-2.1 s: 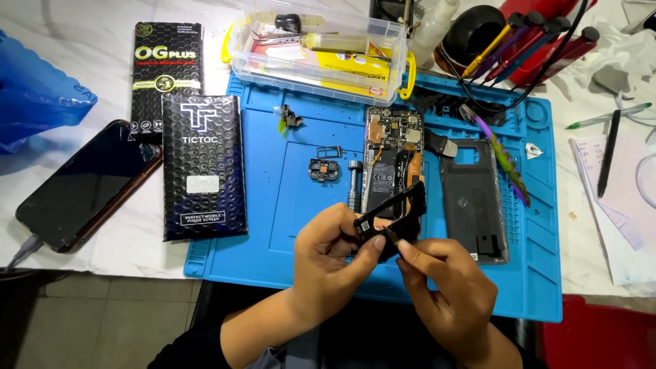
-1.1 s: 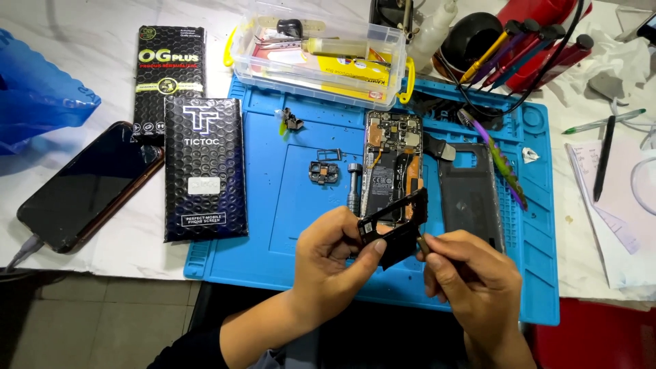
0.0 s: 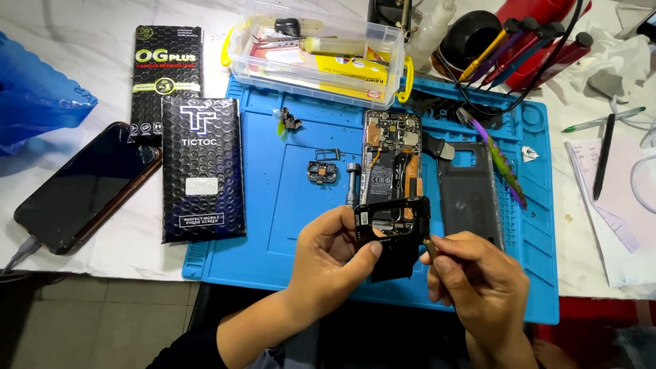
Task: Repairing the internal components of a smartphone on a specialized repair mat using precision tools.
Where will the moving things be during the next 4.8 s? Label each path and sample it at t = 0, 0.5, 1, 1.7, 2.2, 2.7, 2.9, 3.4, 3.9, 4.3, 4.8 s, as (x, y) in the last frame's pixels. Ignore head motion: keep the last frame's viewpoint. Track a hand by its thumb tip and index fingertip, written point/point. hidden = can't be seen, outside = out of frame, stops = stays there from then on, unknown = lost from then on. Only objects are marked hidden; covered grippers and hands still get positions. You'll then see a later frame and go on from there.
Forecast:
black plastic phone motherboard cover frame: (394, 234) (392, 240) (372, 229) (404, 256) (391, 241) (399, 237) (410, 231) (409, 229) (405, 224) stops
small metal scraper blade: (430, 248) (435, 246) (420, 230) (439, 246) (475, 251) (431, 251) (424, 247) hidden hidden hidden hidden
left hand: (378, 243)/(354, 249) (374, 241)/(370, 236) (349, 227)/(349, 218) (400, 259)/(394, 252) (389, 243)/(385, 198) (372, 234)/(389, 204) (381, 237)/(385, 199) (385, 242)/(386, 212) (381, 241)/(380, 214) (383, 245)/(382, 220) (379, 237)/(378, 217)
right hand: (441, 256)/(433, 242) (438, 258)/(446, 251) (435, 240)/(429, 229) (450, 254)/(440, 235) (476, 261)/(484, 241) (434, 262)/(437, 244) (434, 258)/(430, 251) (426, 237)/(408, 239) (414, 240)/(405, 233) (424, 234)/(410, 228) (413, 245)/(405, 241)

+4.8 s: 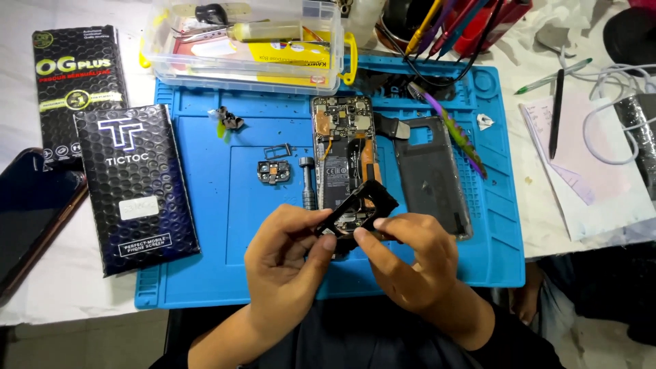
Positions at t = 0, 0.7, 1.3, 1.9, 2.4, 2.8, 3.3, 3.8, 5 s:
left hand: (329, 237)/(326, 215) (337, 236)/(337, 208) (338, 234)/(340, 203) (338, 235)/(341, 206) stops
right hand: (369, 237)/(359, 234) (377, 231)/(367, 232) (375, 223)/(364, 215) (380, 217)/(374, 211) (374, 224)/(367, 218) (381, 217)/(373, 214) (383, 217)/(375, 214) (378, 222)/(369, 219) (365, 241)/(357, 233)

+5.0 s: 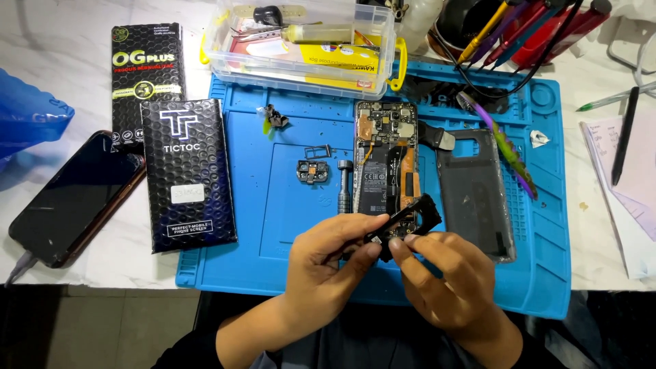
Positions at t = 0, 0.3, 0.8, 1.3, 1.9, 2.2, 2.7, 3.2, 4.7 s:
right hand: (400, 251)/(394, 243) (411, 238)/(404, 235) (407, 236)/(402, 232) (405, 245)/(397, 236) (403, 246)/(394, 238) (403, 245)/(394, 239) (400, 246)/(390, 240) (404, 246)/(392, 241) (404, 241)/(398, 235)

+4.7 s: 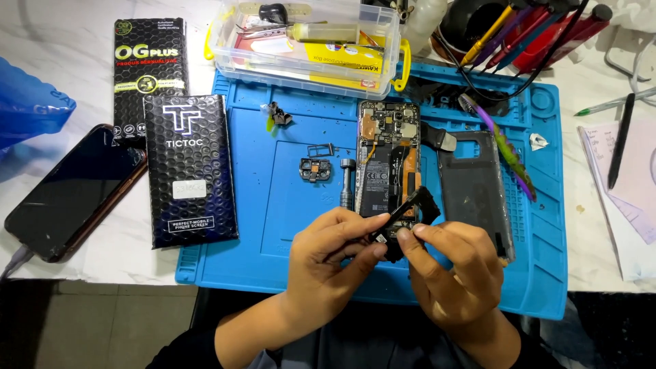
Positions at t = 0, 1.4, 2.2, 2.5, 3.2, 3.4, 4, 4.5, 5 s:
left hand: (382, 247)/(383, 216) (381, 245)/(381, 218) (381, 245)/(383, 218) (379, 246)/(382, 218) (383, 247)/(384, 219) (380, 246)/(381, 221) (380, 248)/(375, 230) (383, 254)/(372, 237) (381, 252)/(378, 231)
right hand: (408, 239)/(402, 233) (412, 237)/(405, 234) (414, 233)/(405, 229) (407, 242)/(402, 235) (423, 228)/(415, 221) (422, 235)/(411, 228) (402, 240)/(397, 239) (412, 233)/(405, 232) (429, 232)/(413, 227)

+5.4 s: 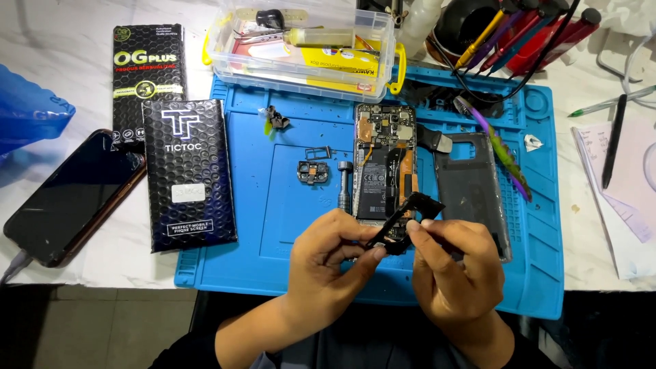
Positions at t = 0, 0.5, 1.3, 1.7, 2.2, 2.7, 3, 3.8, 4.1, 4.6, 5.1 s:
black plastic phone motherboard cover frame: (403, 222) (403, 222) (400, 222) (402, 221) (405, 221) (406, 223) (401, 223) (408, 240) (410, 238) (421, 247) (392, 232)
left hand: (380, 250)/(378, 234) (375, 245)/(378, 229) (374, 244)/(377, 227) (374, 244)/(379, 224) (379, 245)/(381, 226) (377, 245)/(380, 226) (368, 246)/(359, 237) (382, 253)/(386, 249) (376, 252)/(384, 258) (384, 261)/(380, 251) (369, 252)/(357, 257)
right hand: (421, 235)/(411, 226) (417, 234)/(407, 231) (396, 246)/(391, 240) (394, 247)/(391, 243) (403, 244)/(398, 237) (402, 247)/(396, 241) (419, 256)/(418, 245) (418, 268)/(422, 253) (420, 268)/(419, 257) (440, 261)/(445, 252) (422, 256)/(420, 249)

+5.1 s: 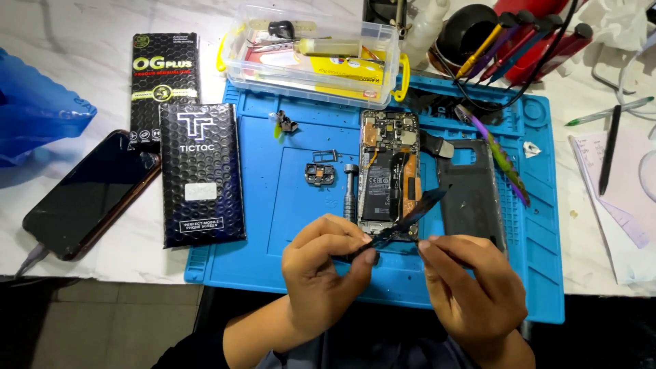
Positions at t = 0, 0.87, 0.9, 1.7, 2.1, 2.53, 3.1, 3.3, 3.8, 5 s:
black plastic phone motherboard cover frame: (396, 228) (394, 235) (395, 235) (405, 242) (404, 242) (403, 241) (402, 240) (402, 239) (401, 240) (393, 214)
left hand: (373, 247)/(362, 251) (373, 264)/(370, 260) (373, 264)/(370, 260) (370, 263)/(375, 257) (371, 262)/(373, 256) (372, 261)/(373, 253) (373, 265)/(378, 259) (373, 264)/(376, 259) (374, 263)/(374, 261) (363, 239)/(349, 246)
right hand: (424, 252)/(422, 245) (389, 267)/(392, 261) (388, 268)/(389, 262) (403, 271)/(409, 271) (405, 265)/(408, 271) (401, 266)/(402, 269) (405, 262)/(403, 270) (405, 263)/(405, 269) (404, 266)/(404, 271) (429, 258)/(429, 254)

